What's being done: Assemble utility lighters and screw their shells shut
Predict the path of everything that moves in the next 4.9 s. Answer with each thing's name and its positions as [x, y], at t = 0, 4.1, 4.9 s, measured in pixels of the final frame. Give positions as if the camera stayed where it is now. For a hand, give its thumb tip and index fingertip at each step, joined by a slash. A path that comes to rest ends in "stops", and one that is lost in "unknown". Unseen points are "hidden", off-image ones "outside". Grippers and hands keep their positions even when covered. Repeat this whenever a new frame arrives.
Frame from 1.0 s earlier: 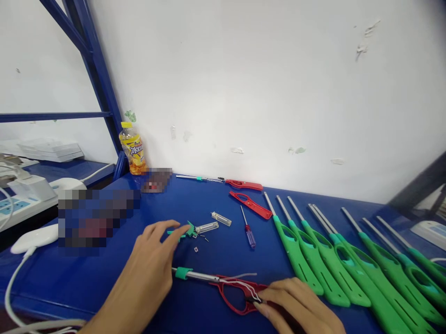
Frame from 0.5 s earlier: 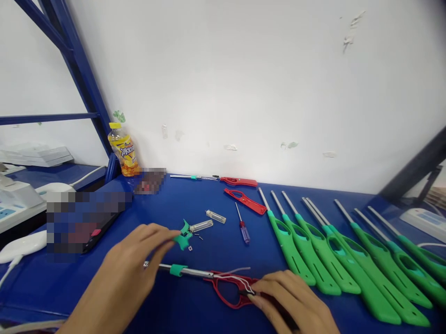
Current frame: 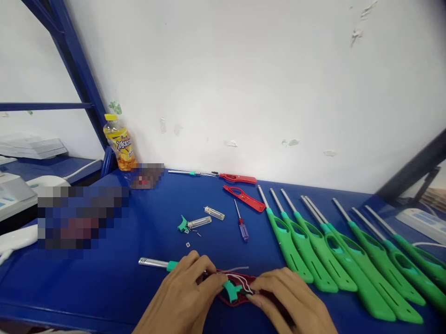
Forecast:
left hand: [208, 281]/[226, 282] [196, 274]/[215, 275] [201, 278]/[211, 276]
right hand: [254, 292]/[250, 291] [250, 301]/[251, 301] [251, 301]/[251, 302]

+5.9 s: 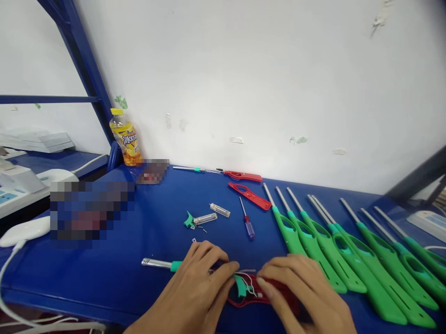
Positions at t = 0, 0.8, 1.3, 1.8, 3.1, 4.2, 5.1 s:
open red lighter body with metal barrel: [236, 277] [222, 278] stops
clear fuel canister: [206, 219] [205, 218] [210, 207] [207, 208] [209, 207] hidden [216, 205]
small white valve lever: hidden hidden hidden hidden [199, 205] hidden [110, 272]
left hand: [226, 273]/[241, 271] [185, 217]/[193, 219] [185, 228]/[191, 230] [187, 220]/[190, 229] [202, 202]/[198, 203] [218, 215]/[193, 219] [162, 192]/[164, 190]
right hand: [265, 280]/[261, 277] [213, 218]/[202, 215] [215, 214]/[208, 206] [216, 210]/[203, 205] [207, 209]/[204, 206] [198, 227]/[201, 222] [217, 205]/[213, 200]

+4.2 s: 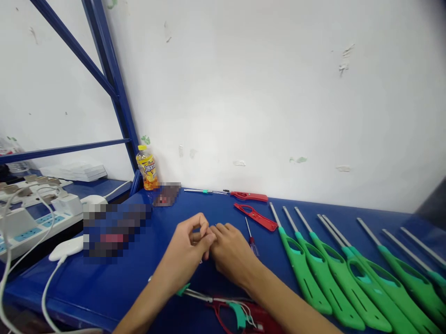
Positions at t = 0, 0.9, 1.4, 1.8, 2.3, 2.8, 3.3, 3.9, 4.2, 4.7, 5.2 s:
clear fuel canister: hidden [222, 225] [222, 227] [220, 226] [212, 234] [209, 228] [207, 227] [207, 229] [209, 227] [212, 227] [208, 230]
small white valve lever: hidden [131, 283] hidden hidden hidden [204, 220] [205, 219] [204, 221] [204, 221] [204, 222] [201, 225]
left hand: [221, 233]/[199, 238] [175, 213]/[177, 211] [148, 276]/[140, 274] [185, 247]/[176, 256] [204, 221]/[201, 229] [204, 216]/[202, 220] [206, 217]/[205, 220] [204, 217]/[201, 222] [203, 217]/[200, 223] [197, 217]/[201, 225] [190, 219]/[199, 226]
right hand: [206, 248]/[209, 243] [223, 225]/[220, 221] [222, 227]/[217, 225] [220, 227]/[215, 224] [211, 236]/[208, 238] [207, 235]/[205, 236] [203, 235]/[196, 236] [203, 237]/[195, 236] [205, 234]/[198, 237] [207, 230]/[205, 242] [204, 234]/[211, 252]

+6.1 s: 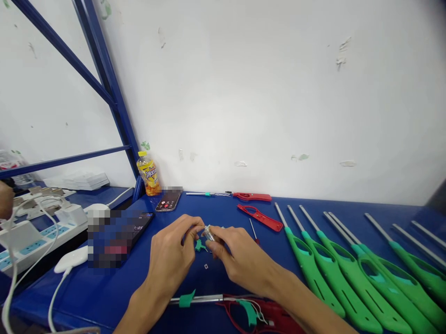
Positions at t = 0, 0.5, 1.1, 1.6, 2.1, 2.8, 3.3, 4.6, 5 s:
open red lighter body with metal barrel: [232, 301] [232, 301] [237, 302] [238, 299] [239, 300] [239, 298] [246, 300] [260, 304] [267, 311]
green plastic trigger: [249, 312] [249, 312] [254, 311] [256, 310] [257, 311] [256, 310] [258, 311] [263, 317] [265, 321]
clear fuel canister: [210, 236] [248, 212] [282, 314] [285, 319] [289, 324] [299, 319] [294, 324] outside outside
small white valve lever: [205, 230] [243, 207] [279, 317] [283, 320] [287, 326] [295, 318] [292, 324] outside outside
left hand: [194, 225]/[204, 231] [221, 277]/[236, 272] [214, 292]/[225, 310] [217, 300]/[228, 301] [218, 297]/[227, 302] [224, 297]/[231, 300] [238, 290]/[248, 296] [263, 325]/[254, 329] [260, 322]/[260, 328]
right hand: [208, 244]/[212, 256] [244, 222]/[245, 218] [264, 320]/[262, 311] [267, 320]/[264, 318] [269, 323]/[267, 319] [285, 311]/[271, 312] [290, 309]/[272, 315] [290, 318]/[275, 320] [289, 323]/outside

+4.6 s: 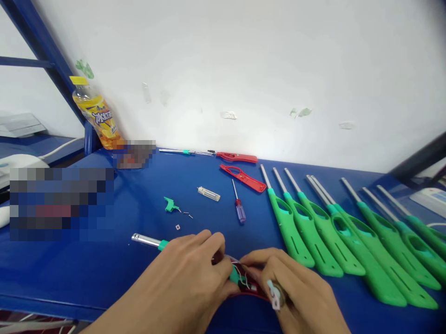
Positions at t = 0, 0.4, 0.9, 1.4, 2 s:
open red lighter body with metal barrel: [233, 263] [239, 270] [238, 262] [241, 263] [244, 266]
clear fuel canister: [277, 295] [273, 298] [281, 288] [270, 273] [259, 258]
small white valve lever: [275, 298] [269, 302] [278, 289] [266, 274] [254, 258]
left hand: [234, 280]/[224, 283] [230, 277]/[230, 282] [233, 251]/[244, 263] [233, 247]/[253, 250] [236, 250]/[252, 259]
right hand: [262, 274]/[247, 280] [260, 278]/[254, 293] [261, 269]/[265, 290] unknown

